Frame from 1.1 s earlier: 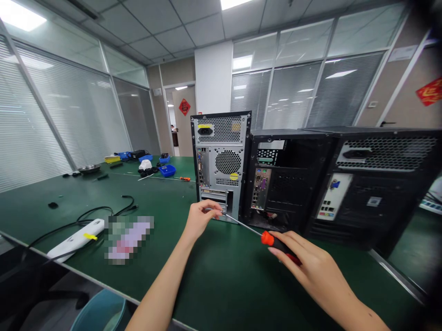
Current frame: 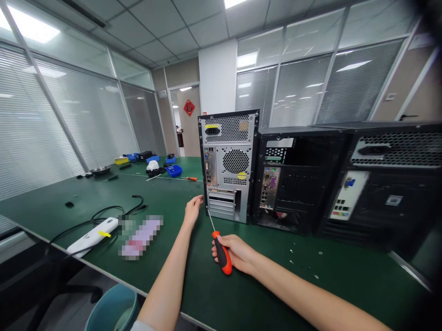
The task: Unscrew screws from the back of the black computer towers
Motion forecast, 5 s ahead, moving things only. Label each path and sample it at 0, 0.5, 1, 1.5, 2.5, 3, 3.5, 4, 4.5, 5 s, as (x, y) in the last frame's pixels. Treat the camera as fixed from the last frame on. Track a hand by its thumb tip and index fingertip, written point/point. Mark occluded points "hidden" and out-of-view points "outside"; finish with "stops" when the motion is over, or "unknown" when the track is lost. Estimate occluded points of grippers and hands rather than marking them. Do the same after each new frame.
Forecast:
orange and black screwdriver: (221, 249) (211, 245) (209, 246) (207, 244) (201, 239) (200, 243) stops
left hand: (201, 198)/(204, 196) (201, 206)/(204, 198) (201, 206)/(204, 197) (208, 209)/(207, 210) (210, 211)/(209, 218) (209, 228)/(206, 232) (207, 229)/(206, 231) (208, 228)/(206, 231) (210, 229)/(204, 231) (211, 229)/(202, 232)
right hand: (215, 236)/(214, 243) (211, 234)/(206, 238) (209, 234)/(205, 238) (208, 234)/(203, 237) (195, 239)/(200, 241) (198, 241)/(199, 243) (197, 240)/(198, 242) (194, 239)/(200, 247) (192, 246)/(203, 250) (191, 245)/(199, 249)

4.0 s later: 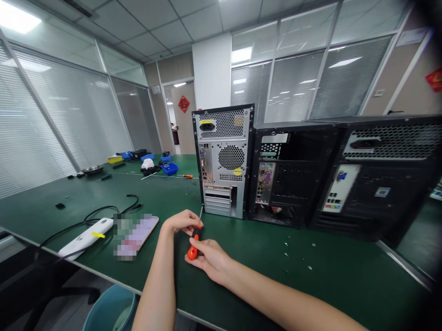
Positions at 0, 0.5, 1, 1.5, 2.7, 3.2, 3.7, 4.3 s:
right hand: (190, 237)/(197, 245) (188, 244)/(199, 247) (188, 242)/(196, 247) (193, 249)/(194, 245) (200, 249)/(200, 241) (196, 242)/(197, 246) (188, 242)/(198, 245) (189, 238)/(199, 244)

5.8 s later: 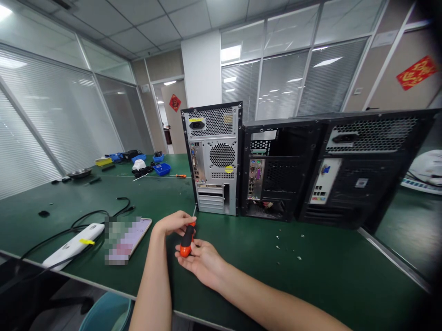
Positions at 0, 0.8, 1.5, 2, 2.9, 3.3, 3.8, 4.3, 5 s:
left hand: (200, 220)/(195, 226) (196, 226)/(194, 226) (198, 227)/(194, 227) (197, 228)/(194, 228) (202, 228)/(192, 229) (202, 225)/(191, 231) (198, 225)/(194, 231) (192, 227)/(195, 229) (195, 227)/(195, 227)

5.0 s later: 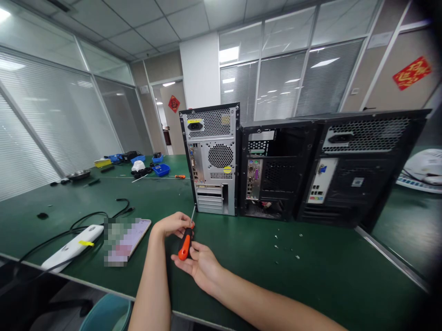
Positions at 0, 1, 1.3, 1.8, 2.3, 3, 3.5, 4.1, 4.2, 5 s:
left hand: (194, 227)/(194, 228) (196, 227)/(193, 229) (196, 227)/(193, 228) (198, 228)/(194, 225) (199, 228)/(193, 225) (198, 228)/(193, 227) (203, 224)/(191, 227) stops
right hand: (191, 248)/(187, 241) (186, 246)/(187, 243) (182, 244)/(188, 244) (181, 241)/(191, 243) (182, 241)/(188, 244) (184, 242)/(192, 241) (186, 241)/(192, 242) (190, 244)/(189, 242) stops

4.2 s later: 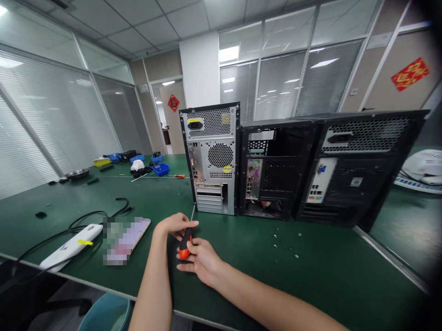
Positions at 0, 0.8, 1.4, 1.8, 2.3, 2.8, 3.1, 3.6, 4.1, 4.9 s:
right hand: (189, 243)/(187, 241) (189, 246)/(187, 240) (190, 245)/(188, 240) (190, 245)/(188, 241) (190, 245)/(190, 241) (188, 240)/(187, 244) (188, 237)/(188, 242) (186, 237)/(189, 242) (184, 242)/(188, 245) (179, 243)/(185, 247)

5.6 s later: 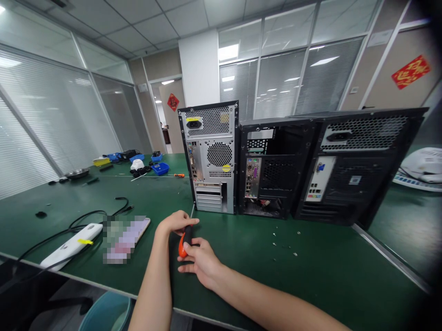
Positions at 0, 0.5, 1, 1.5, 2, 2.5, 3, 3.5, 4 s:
right hand: (183, 242)/(189, 242) (187, 244)/(188, 240) (186, 245)/(184, 241) (186, 245)/(186, 239) (186, 244)/(186, 237) (183, 241)/(185, 242) (184, 236)/(184, 241) (186, 232)/(186, 239) (188, 230)/(182, 236)

